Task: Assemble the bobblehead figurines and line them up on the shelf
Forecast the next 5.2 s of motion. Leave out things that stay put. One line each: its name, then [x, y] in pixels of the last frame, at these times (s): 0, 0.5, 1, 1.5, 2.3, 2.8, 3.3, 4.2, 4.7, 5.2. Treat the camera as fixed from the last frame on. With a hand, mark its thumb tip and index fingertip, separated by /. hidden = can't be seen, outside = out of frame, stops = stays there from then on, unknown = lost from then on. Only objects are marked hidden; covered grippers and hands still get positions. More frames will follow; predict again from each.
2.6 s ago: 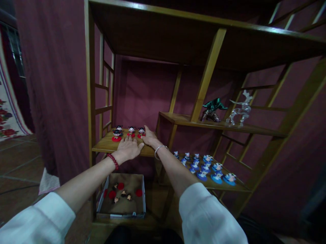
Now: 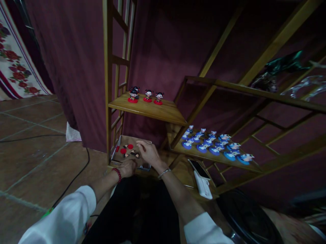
left hand: [134, 169]/[135, 169] [128, 163]/[129, 164] [126, 156]/[126, 155] [132, 153]/[132, 151] [134, 152]/[134, 151] [134, 151]/[136, 149] [136, 151]/[138, 148] [136, 152]/[139, 150] [126, 151]/[127, 149] [124, 152]/[127, 149]
right hand: [140, 145]/[135, 143] [141, 159]/[138, 156] [139, 158]/[136, 156] [139, 154]/[136, 153] [138, 154]/[136, 153] [140, 152]/[138, 147] [138, 152]/[137, 148] [139, 154]/[139, 150] stops

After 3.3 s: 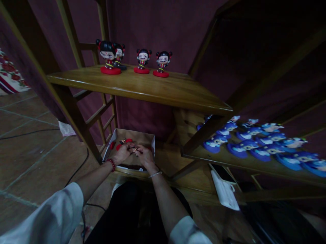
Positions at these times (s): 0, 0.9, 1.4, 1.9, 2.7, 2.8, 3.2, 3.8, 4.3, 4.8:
round red base: [119, 147] [119, 147] hidden hidden hidden hidden hidden [132, 151] [133, 158] [136, 159]
left hand: [134, 149]/[136, 145] [134, 150]/[138, 148] [121, 149]/[123, 147] [118, 150]/[123, 146] [119, 151]/[123, 142] [119, 151]/[123, 143] [122, 149]/[124, 140] [131, 154]/[133, 146] [132, 158]/[136, 154] [134, 161]/[139, 155]

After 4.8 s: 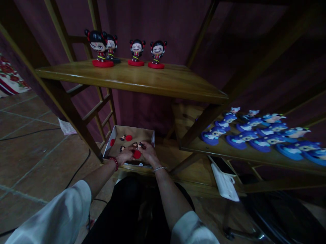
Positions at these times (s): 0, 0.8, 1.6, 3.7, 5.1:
small black-haired figurine with tan body: [141, 146] [140, 147] [141, 146] [137, 150] [136, 151]
round red base: [137, 155] [134, 149] [135, 148] [134, 156] hidden
left hand: [134, 156]/[139, 151] [134, 150]/[134, 146] [135, 149]/[136, 145] [133, 153]/[135, 153] unknown
right hand: [139, 148]/[138, 145] [138, 148]/[138, 146] [138, 148]/[139, 145] [138, 154]/[136, 149] [137, 155]/[135, 149]

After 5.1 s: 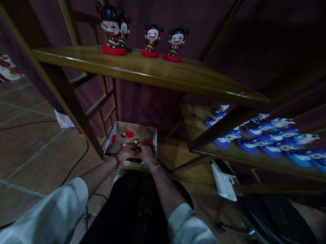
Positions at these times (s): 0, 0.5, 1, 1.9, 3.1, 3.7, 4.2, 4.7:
small black-haired figurine with tan body: [138, 149] [140, 148] [140, 148] [142, 151] [145, 148] [156, 151] hidden hidden
round red base: hidden [137, 151] [138, 153] [142, 161] [144, 162] [155, 171] hidden hidden
right hand: [139, 153]/[137, 147] [140, 150]/[138, 147] [142, 151]/[140, 146] [145, 151]/[140, 140] [139, 182]/[145, 141] [145, 198]/[154, 144] unknown

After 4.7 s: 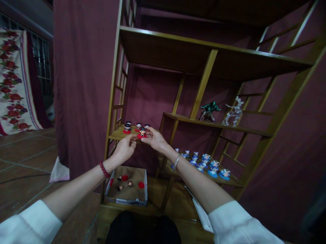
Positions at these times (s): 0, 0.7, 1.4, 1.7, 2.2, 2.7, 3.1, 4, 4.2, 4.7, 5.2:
round red base: [142, 137] [137, 134] stops
left hand: [136, 143]/[139, 138] [136, 143]/[135, 136] [132, 138]/[131, 133] [136, 136]/[133, 132] [136, 134]/[134, 133] [135, 135]/[133, 134] [131, 137]/[131, 135] [131, 165]/[136, 165] [131, 174]/[134, 175] [131, 195]/[132, 197] [131, 188]/[133, 186]
right hand: [141, 140]/[143, 129] [136, 137]/[140, 125] [136, 135]/[138, 127] [135, 136]/[137, 127] [135, 136]/[137, 127] [135, 136]/[136, 128] [135, 135]/[136, 130] [136, 151]/[134, 150] [133, 162]/[130, 162] [135, 179]/[131, 178] [136, 186]/[133, 184]

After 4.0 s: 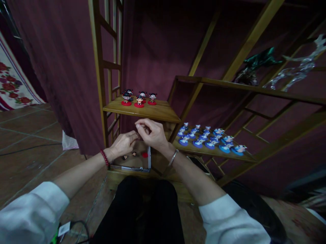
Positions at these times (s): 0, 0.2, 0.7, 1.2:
left hand: [134, 141]/[139, 141] [135, 149]/[138, 150] [136, 166]/[137, 167] [136, 159]/[138, 157]
right hand: [139, 126]/[136, 125] [136, 138]/[133, 138] [139, 152]/[136, 151] [141, 157]/[137, 155]

